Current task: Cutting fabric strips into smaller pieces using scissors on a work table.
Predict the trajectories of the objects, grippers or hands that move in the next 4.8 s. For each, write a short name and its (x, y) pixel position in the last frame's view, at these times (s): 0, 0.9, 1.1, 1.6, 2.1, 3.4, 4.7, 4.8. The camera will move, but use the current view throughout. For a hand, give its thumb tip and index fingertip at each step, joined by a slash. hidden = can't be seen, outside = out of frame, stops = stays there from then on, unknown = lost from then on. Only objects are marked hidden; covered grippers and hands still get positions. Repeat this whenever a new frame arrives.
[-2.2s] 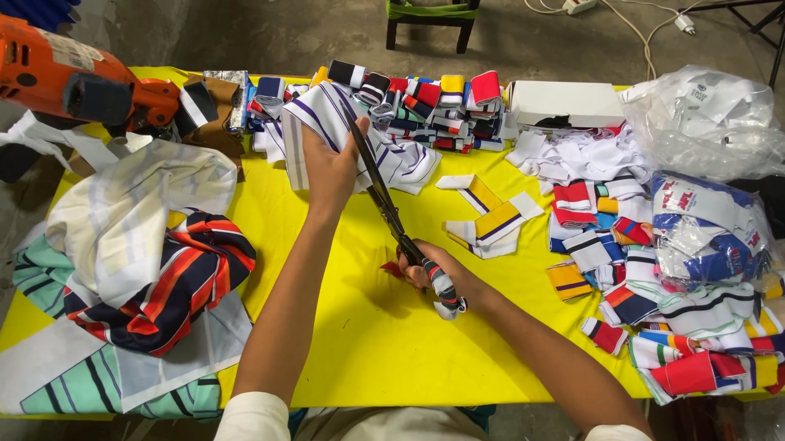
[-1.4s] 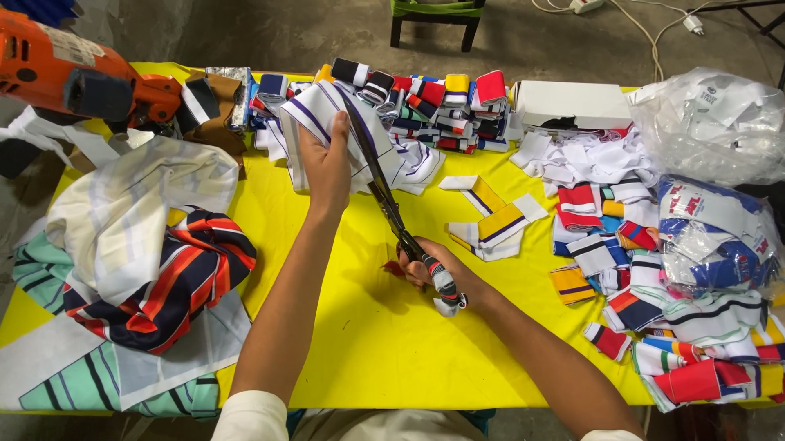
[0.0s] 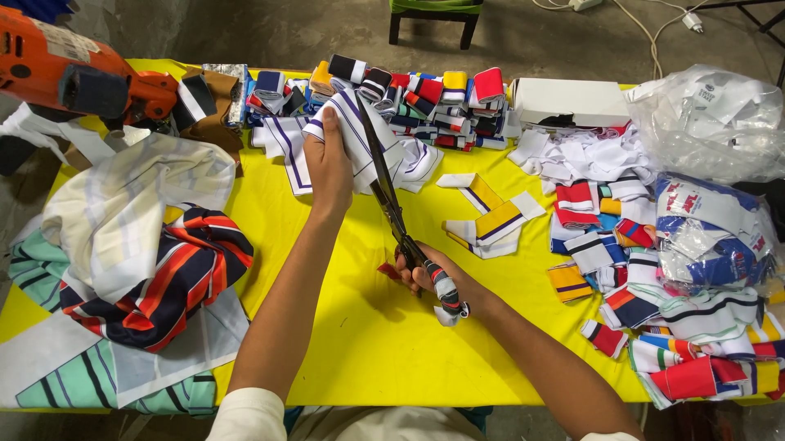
left hand: (330, 112)/(346, 116) (351, 112)/(328, 116) (342, 111)/(329, 113) (325, 107)/(322, 102) (334, 113)/(324, 110) (336, 109)/(336, 103) (322, 105)/(330, 99) (323, 104)/(330, 98)
right hand: (410, 248)/(395, 258) (401, 258)/(403, 271) (394, 275)/(393, 275) (399, 276)/(398, 271) (406, 286)/(396, 272) (398, 276)/(403, 271) (394, 269)/(404, 277) (394, 269)/(404, 278)

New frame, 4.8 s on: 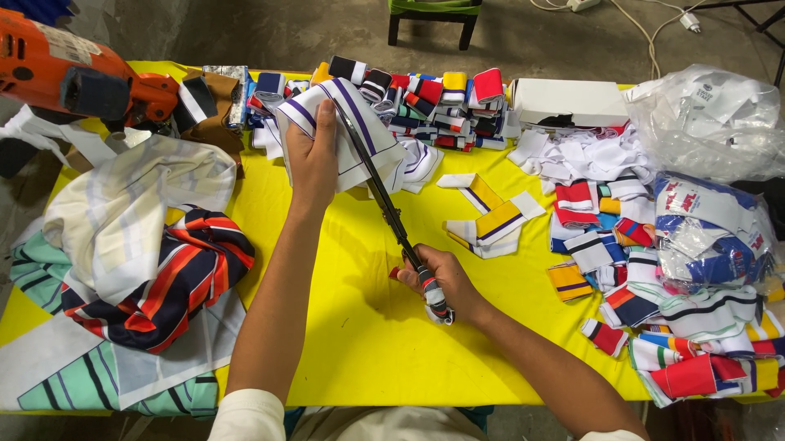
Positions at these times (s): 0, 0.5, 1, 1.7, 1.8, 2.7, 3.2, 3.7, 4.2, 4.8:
large black scissors with cloth-wrapped handles: (392, 219) (391, 220) (428, 253) (409, 265) (409, 265) (409, 265) (409, 265) (409, 265) (404, 264) (424, 262)
white fabric with purple stripes: (350, 132) (350, 133) (340, 141) (389, 167) (386, 161) (387, 170) (394, 178) (389, 172) (394, 183) (390, 174)
left hand: (324, 106)/(331, 99) (320, 106)/(330, 103) (302, 103)/(315, 111) (374, 138)/(390, 142) (361, 127)/(375, 129) (359, 140)/(361, 154) (377, 157)/(365, 161) (350, 165)/(357, 169) (361, 167)/(354, 163) (332, 131)/(335, 147)
right hand: (395, 269)/(404, 278) (396, 268)/(405, 279) (455, 305)/(465, 286) (413, 203)/(423, 166) (436, 169)/(421, 157) (478, 211)/(459, 196) (458, 197)/(450, 170) (462, 210)/(458, 173) (462, 290)/(448, 264) (482, 285)/(464, 270)

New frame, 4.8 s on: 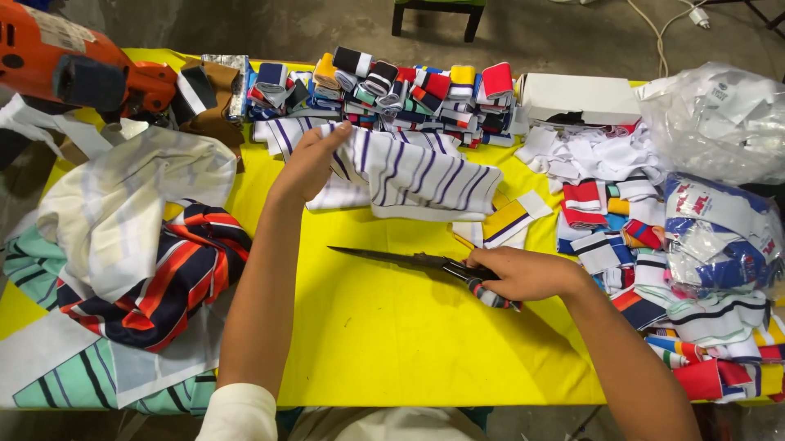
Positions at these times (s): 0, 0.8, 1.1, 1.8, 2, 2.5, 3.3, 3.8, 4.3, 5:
large black scissors with cloth-wrapped handles: (429, 262) (430, 267) (425, 256) (403, 218) (401, 217) (392, 221) (404, 221) stops
white fabric with purple stripes: (395, 170) (370, 143) (377, 146) (384, 141) (374, 143) (375, 152) (369, 133) stops
left hand: (336, 125)/(338, 142) (347, 98)/(347, 96) (374, 116)/(356, 105) (367, 126)/(349, 119) (367, 123)/(364, 114) (334, 116)/(349, 128) (362, 119)/(346, 93) (356, 119)/(338, 89) (365, 121)/(337, 92) (356, 118)/(329, 88)
right hand: (489, 287)/(471, 271) (469, 341)/(435, 317) (443, 284)/(433, 303) (409, 246)/(404, 247) (410, 236)/(401, 250) (396, 255)/(402, 257) (411, 240)/(400, 252) (404, 277)/(407, 261) (402, 276)/(398, 271) (405, 276)/(406, 263)

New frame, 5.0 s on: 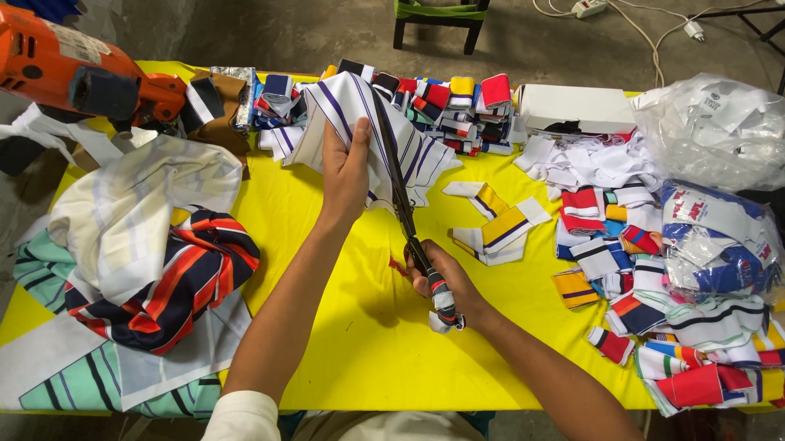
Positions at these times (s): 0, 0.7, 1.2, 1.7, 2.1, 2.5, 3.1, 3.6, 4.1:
large black scissors with cloth-wrapped handles: (407, 225) (407, 225) (405, 226) (407, 226) (407, 226) (407, 226) (430, 277) stops
white fabric with purple stripes: (372, 137) (369, 134) (370, 133) (372, 134) (372, 133) (372, 136) (352, 132) (385, 173) (414, 170)
left hand: (360, 126)/(334, 98) (357, 128)/(336, 97) (358, 128)/(336, 97) (358, 127)/(334, 95) (356, 126)/(338, 95) (357, 126)/(343, 97) (335, 114)/(332, 88) (375, 145)/(378, 131) (373, 155)/(377, 160)
right hand: (406, 280)/(407, 268) (407, 272)/(411, 266) (406, 274)/(410, 273) (404, 272)/(408, 275) (405, 271)/(410, 279) (401, 266)/(408, 274) (480, 323)/(472, 282) (446, 180)/(436, 169) (493, 193)/(488, 156)

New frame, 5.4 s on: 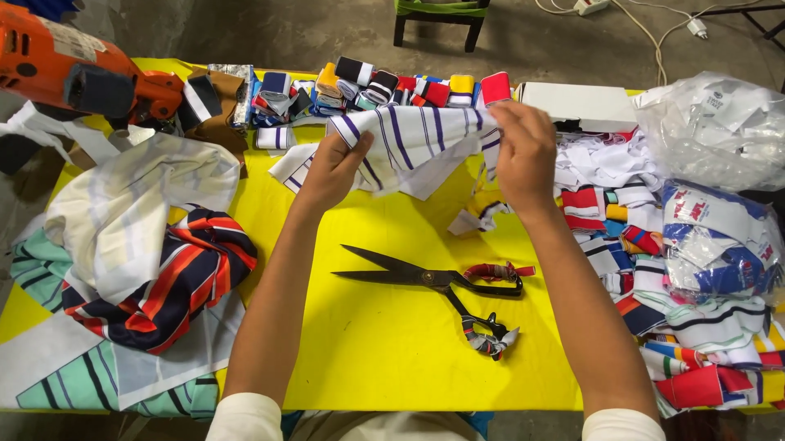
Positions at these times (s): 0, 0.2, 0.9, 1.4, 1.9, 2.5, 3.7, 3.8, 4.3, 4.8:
large black scissors with cloth-wrapped handles: (432, 278) (432, 278) (432, 278) (432, 278) (432, 278) (433, 278) (440, 262) (438, 249) (429, 233) (426, 243)
white fabric with purple stripes: (411, 143) (406, 175) (406, 175) (406, 166) (403, 165) (403, 166) (407, 165) (404, 164) (404, 158) (392, 154)
left hand: (365, 140)/(372, 122) (362, 176)/(359, 166) (335, 146)/(334, 137) (330, 130)/(342, 123) (353, 165)/(339, 165) (361, 173)/(351, 166) (356, 168)/(359, 163) (354, 166)/(358, 164) (353, 137)/(358, 137) (343, 120)/(351, 121)
right hand: (506, 124)/(486, 113) (484, 172)/(461, 152) (451, 190)/(466, 163) (510, 162)/(484, 166) (492, 213)/(487, 179) (482, 321)/(471, 287) (465, 338)/(441, 304) (447, 332)/(431, 297) (440, 279)/(416, 248) (449, 295)/(416, 268)

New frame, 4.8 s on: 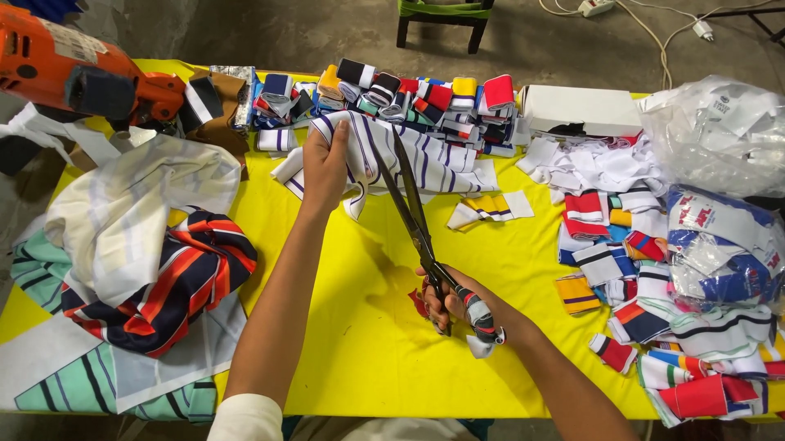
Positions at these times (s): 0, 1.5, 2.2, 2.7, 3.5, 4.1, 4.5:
large black scissors with cloth-wrapped handles: (424, 249) (410, 231) (408, 231) (406, 227) (396, 226) (398, 228) (401, 230)
white fabric with purple stripes: (392, 158) (392, 170) (393, 169) (387, 168) (382, 171) (378, 162) (378, 157)
left hand: (344, 122)/(352, 123) (371, 140)/(351, 134) (362, 134)/(360, 141) (361, 146)/(382, 143) (341, 120)/(353, 135) (318, 135)/(327, 122) (344, 126)/(326, 106)
right hand: (446, 302)/(414, 273) (408, 280)/(411, 276) (412, 282)/(408, 269) (407, 271)/(406, 272) (398, 279)/(400, 276) (402, 285)/(397, 274) (404, 289)/(402, 276)

